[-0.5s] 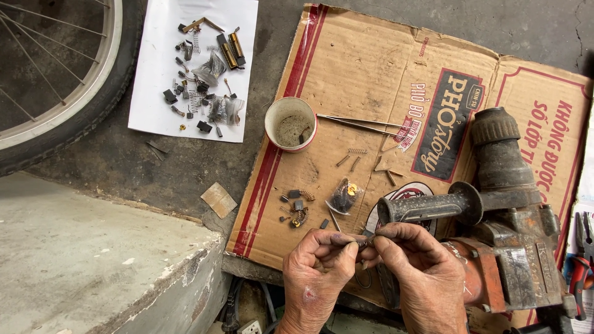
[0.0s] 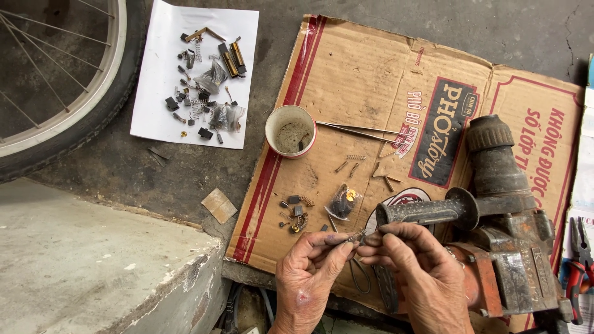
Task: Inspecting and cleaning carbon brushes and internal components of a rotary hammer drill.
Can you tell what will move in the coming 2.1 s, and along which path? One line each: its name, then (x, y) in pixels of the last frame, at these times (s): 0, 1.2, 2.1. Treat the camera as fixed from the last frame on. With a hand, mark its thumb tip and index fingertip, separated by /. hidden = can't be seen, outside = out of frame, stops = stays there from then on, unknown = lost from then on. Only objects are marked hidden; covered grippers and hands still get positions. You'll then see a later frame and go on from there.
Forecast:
left hand: (348, 254)/(343, 241) (358, 258)/(355, 240) (359, 258)/(355, 244)
right hand: (394, 242)/(383, 232) (381, 252)/(380, 237) (380, 251)/(375, 236)

